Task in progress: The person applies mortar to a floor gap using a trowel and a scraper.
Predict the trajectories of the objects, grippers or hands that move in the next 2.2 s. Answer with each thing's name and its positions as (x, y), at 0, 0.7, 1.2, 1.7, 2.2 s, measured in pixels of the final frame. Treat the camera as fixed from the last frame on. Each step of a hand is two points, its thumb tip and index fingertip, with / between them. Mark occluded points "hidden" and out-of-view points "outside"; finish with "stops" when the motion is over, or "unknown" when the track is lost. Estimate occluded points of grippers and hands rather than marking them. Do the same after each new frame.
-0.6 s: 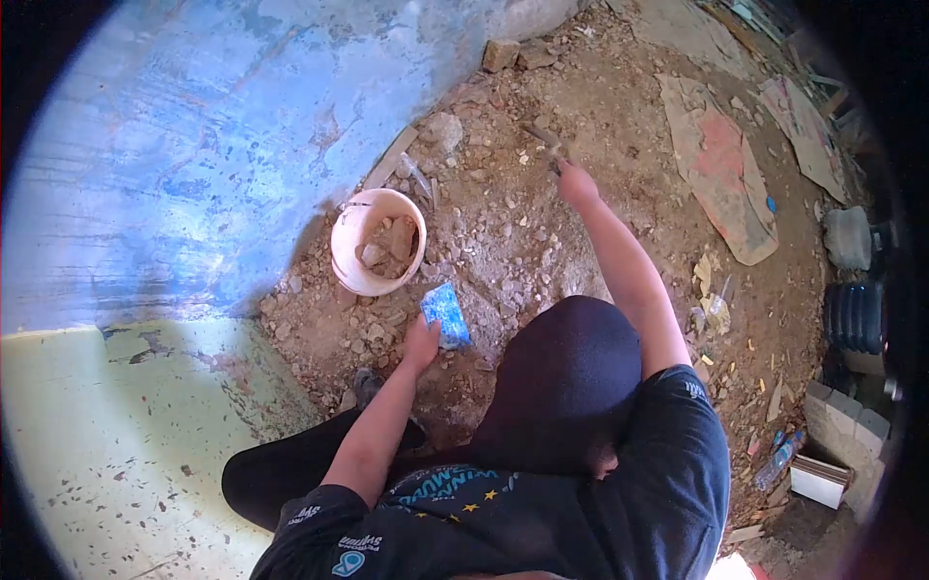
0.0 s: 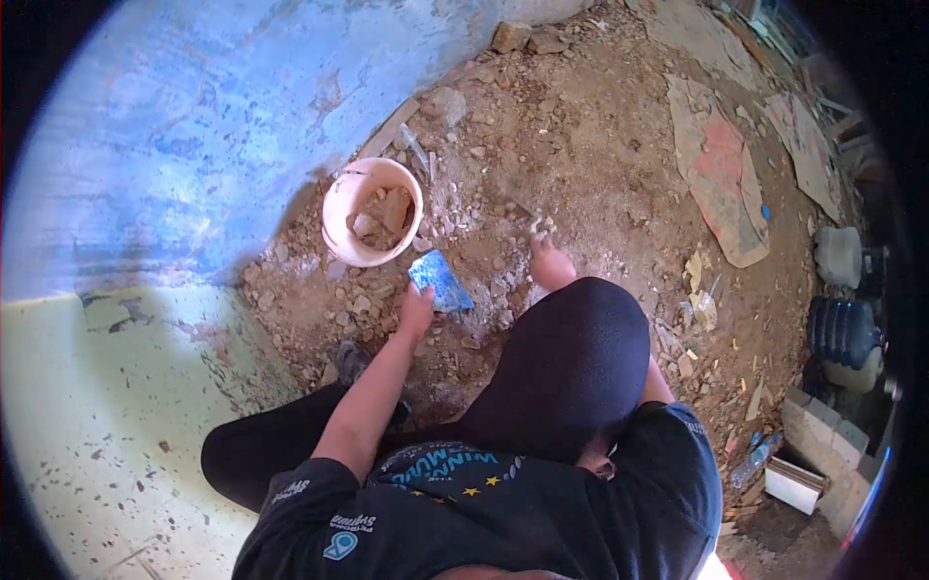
metal trowel with dark handle: (533, 225) (522, 193) (511, 182) (508, 186) (567, 215)
right hand: (542, 262)/(538, 237) (534, 191)/(536, 202) (521, 179)/(524, 185) (526, 189)/(524, 194) (594, 239)/(585, 238)

